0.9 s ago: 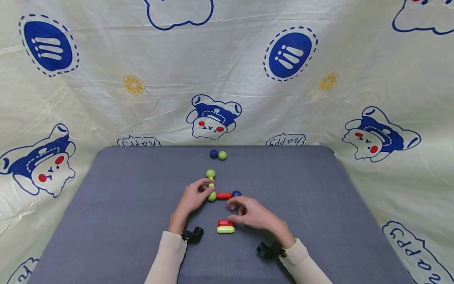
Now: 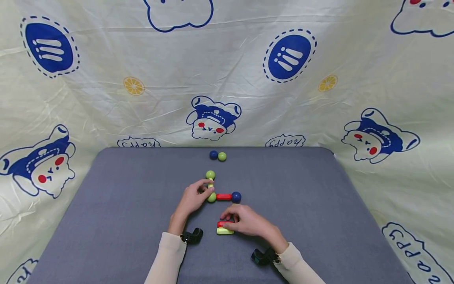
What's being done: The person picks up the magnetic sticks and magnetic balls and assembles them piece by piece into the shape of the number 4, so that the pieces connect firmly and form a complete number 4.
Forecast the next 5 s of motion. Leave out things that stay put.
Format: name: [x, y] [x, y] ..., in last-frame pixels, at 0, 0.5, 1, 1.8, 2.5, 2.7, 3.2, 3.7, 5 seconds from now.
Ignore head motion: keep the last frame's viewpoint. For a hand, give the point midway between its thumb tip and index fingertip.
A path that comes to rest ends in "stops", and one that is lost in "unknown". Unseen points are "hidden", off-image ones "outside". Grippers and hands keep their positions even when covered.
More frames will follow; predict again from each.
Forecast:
red magnetic stick: [226, 225] [225, 225] [225, 223] [226, 221] [225, 197] [226, 191] [231, 179] [236, 177] [240, 177]
right hand: [230, 221] [230, 222] [230, 221] [230, 218] [231, 198] [232, 191] [238, 179] [243, 174] [248, 173]

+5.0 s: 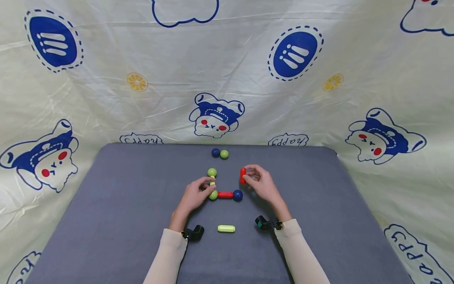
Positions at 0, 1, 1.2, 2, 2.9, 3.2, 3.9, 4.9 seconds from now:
red magnetic stick: [243, 176] [242, 177] [242, 178] [242, 179] [238, 182] stops
right hand: [251, 172] [250, 174] [250, 174] [250, 175] [247, 177] stops

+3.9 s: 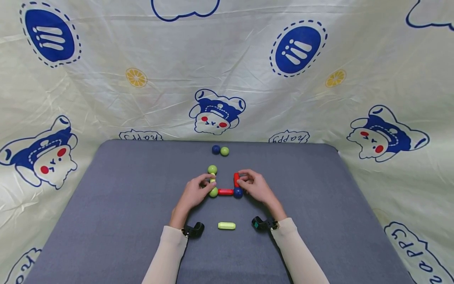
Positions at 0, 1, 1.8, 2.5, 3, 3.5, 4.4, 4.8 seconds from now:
green magnetic ball: [225, 151] [225, 151] [225, 151] [225, 151] [224, 151] [225, 152] [235, 161] [237, 168]
right hand: [245, 176] [247, 175] [244, 167] [238, 150] [233, 149] [234, 150] [244, 160] [246, 166]

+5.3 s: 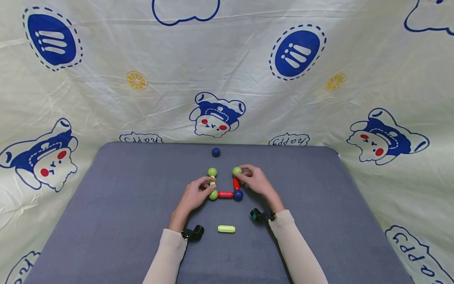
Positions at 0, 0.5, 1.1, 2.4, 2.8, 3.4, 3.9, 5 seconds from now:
right hand: [245, 171] [246, 170] [246, 171] [243, 171] [245, 171] [252, 177] [250, 199] [236, 229]

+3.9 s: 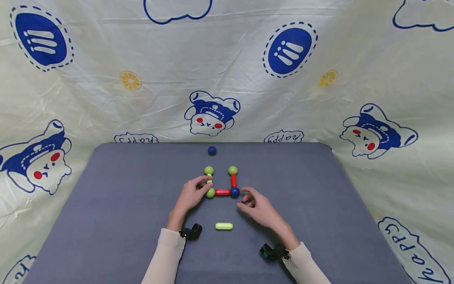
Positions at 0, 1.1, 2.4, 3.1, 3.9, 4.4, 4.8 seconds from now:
yellow-green magnetic stick: [223, 226] [224, 226] [239, 207] [243, 201] [243, 201] [240, 202] [238, 202]
left hand: [221, 181] [220, 181] [221, 191] stops
right hand: [246, 196] [233, 226] [247, 209] [251, 202] [251, 202] [248, 202] [246, 203]

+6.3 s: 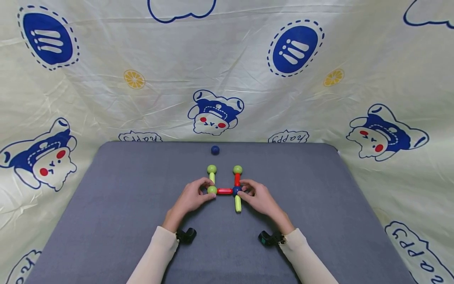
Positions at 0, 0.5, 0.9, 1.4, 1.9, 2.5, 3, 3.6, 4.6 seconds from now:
blue magnetic ball: [215, 150] [215, 150] [215, 150] [215, 150] [215, 150] [215, 149] [208, 150] [193, 158] [201, 181]
left hand: [223, 190] [223, 188] [220, 173] [219, 155] [220, 147] [223, 149] [216, 150] [202, 157] [209, 180]

